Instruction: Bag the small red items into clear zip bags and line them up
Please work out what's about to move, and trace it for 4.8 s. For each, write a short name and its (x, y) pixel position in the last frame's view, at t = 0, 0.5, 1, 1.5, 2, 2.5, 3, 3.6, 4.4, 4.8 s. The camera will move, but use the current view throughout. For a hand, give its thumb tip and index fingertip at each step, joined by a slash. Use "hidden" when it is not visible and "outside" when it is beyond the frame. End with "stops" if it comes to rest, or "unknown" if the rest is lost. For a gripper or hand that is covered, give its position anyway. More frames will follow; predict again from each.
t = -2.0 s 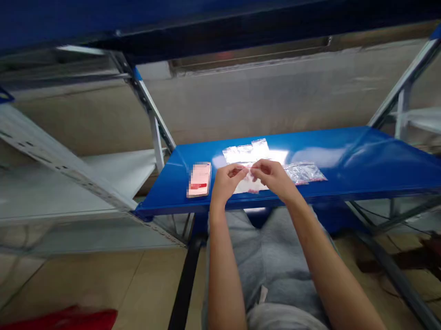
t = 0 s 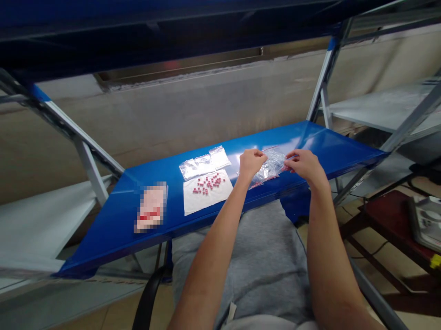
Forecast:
clear zip bag with red seal: (190, 169) (190, 169) (190, 169) (190, 169) (190, 169) hidden hidden (199, 169) (200, 168) (202, 159)
left hand: (266, 158)/(266, 159) (279, 161)/(270, 154) (269, 162)/(265, 159) (213, 168)/(213, 165) (217, 167)/(216, 166) (198, 166)/(199, 159) (195, 163)/(194, 158) (197, 163)/(197, 161) (198, 163)/(199, 163) (191, 162)/(197, 160)
right hand: (286, 164)/(283, 161) (292, 164)/(290, 162) (287, 161)/(289, 162) (229, 158)/(227, 156) (226, 161)/(225, 155) (225, 157)/(223, 156) (207, 160)/(204, 154) (207, 161)/(204, 160) (201, 170)/(200, 165) (207, 157)/(207, 147)

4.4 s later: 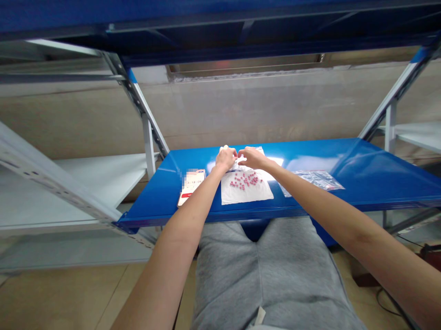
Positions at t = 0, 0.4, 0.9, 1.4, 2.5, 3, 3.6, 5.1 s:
clear zip bag with red seal: (238, 161) (243, 153) (248, 151) (244, 150) (221, 159) (240, 163) (255, 177) (250, 184)
left hand: (237, 156)/(237, 157) (233, 153)/(238, 153) (243, 148)/(243, 145) (237, 155)/(237, 151) (222, 159)/(219, 157) (240, 160)/(241, 158) (256, 180)/(263, 166) (262, 192)/(254, 174)
right hand: (239, 163)/(238, 159) (248, 152)/(249, 143) (255, 151)/(254, 146) (250, 152)/(250, 145) (249, 155)/(245, 155) (241, 154)/(241, 150) (254, 175)/(252, 167) (255, 183)/(253, 174)

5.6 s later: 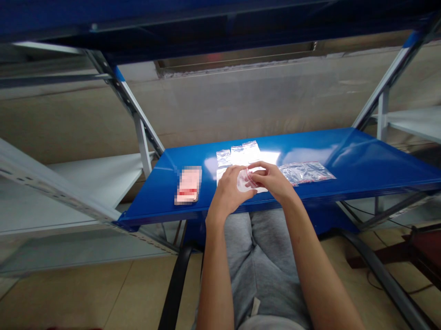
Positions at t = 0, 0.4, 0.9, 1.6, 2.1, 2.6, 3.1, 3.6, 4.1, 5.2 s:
clear zip bag with red seal: (245, 181) (246, 180) (243, 179) (233, 180) (238, 182) stops
left hand: (254, 191)/(249, 169) (253, 186)/(249, 169) (251, 184)/(246, 169) (241, 186)/(234, 170) (247, 187)/(240, 170) stops
right hand: (248, 179)/(248, 171) (254, 179)/(252, 175) (254, 174)/(246, 172) (259, 174)/(257, 175) (244, 175)/(242, 177) (252, 177)/(250, 177) (252, 176)/(250, 177) (242, 178)/(239, 181) (244, 179)/(240, 180) (246, 175)/(245, 177)

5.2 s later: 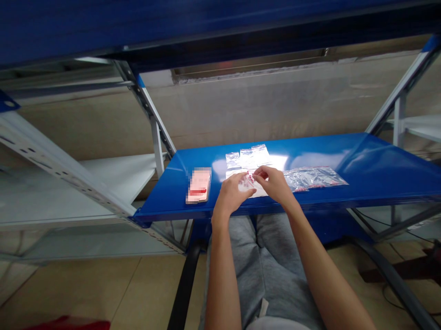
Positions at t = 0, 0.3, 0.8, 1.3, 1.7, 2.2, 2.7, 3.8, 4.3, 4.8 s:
left hand: (254, 190)/(249, 173) (254, 191)/(250, 174) (253, 189)/(250, 173) (231, 180)/(230, 170) (253, 187)/(244, 166) (251, 184)/(244, 169) (248, 185)/(240, 170) (249, 186)/(243, 169) stops
right hand: (255, 176)/(254, 178) (254, 177)/(249, 179) (247, 187)/(247, 190) (252, 179)/(257, 185) (250, 179)/(253, 185) (253, 177)/(249, 178) (263, 177)/(259, 176) (246, 177)/(243, 179) (262, 177)/(260, 177) (257, 174)/(255, 176)

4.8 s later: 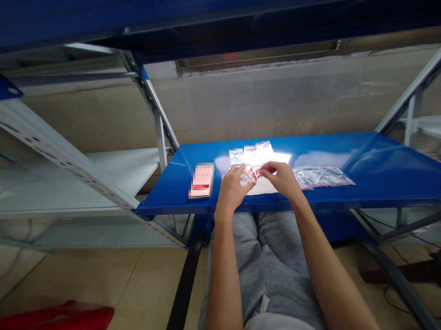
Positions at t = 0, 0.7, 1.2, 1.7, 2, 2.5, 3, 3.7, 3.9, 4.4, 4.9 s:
clear zip bag with red seal: (246, 177) (248, 177) (248, 177) (251, 178) (250, 179) (256, 183) (258, 180) stops
left hand: (253, 182)/(250, 165) (255, 180)/(251, 165) (254, 181)/(250, 165) (258, 182)/(254, 166) (257, 179)/(254, 164) (252, 166)/(248, 159) (253, 168)/(251, 170) (255, 168)/(253, 170) (255, 169)/(254, 172) (255, 167)/(255, 168) (258, 169)/(258, 170)
right hand: (261, 171)/(260, 173) (266, 173)/(263, 173) (265, 174)/(263, 175) (257, 173)/(254, 176) (252, 176)/(255, 183) (264, 170)/(264, 174) (263, 169)/(265, 168) (267, 170)/(268, 173) (267, 170)/(270, 175) (263, 169)/(263, 174) (258, 173)/(260, 176)

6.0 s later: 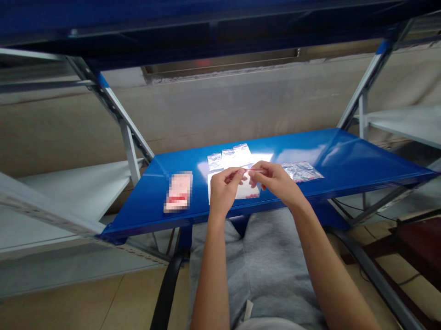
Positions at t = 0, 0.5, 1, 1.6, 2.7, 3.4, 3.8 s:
clear zip bag with red seal: (247, 183) (288, 153) (328, 160) (323, 164) (326, 169) stops
empty clear zip bag: (242, 153) (242, 153) (242, 153) (242, 153) (242, 153) (243, 152) (245, 144)
left hand: (244, 170)/(247, 172) (278, 144)/(279, 147) (316, 154)/(315, 152) (299, 152)/(300, 150) (233, 164)/(224, 158) (243, 160)/(234, 153) (242, 136)/(242, 146)
right hand: (247, 174)/(251, 178) (292, 155)/(294, 155) (334, 158)/(331, 160) (330, 157)/(329, 158) (242, 157)/(236, 158) (251, 154)/(250, 151) (247, 151)/(251, 151)

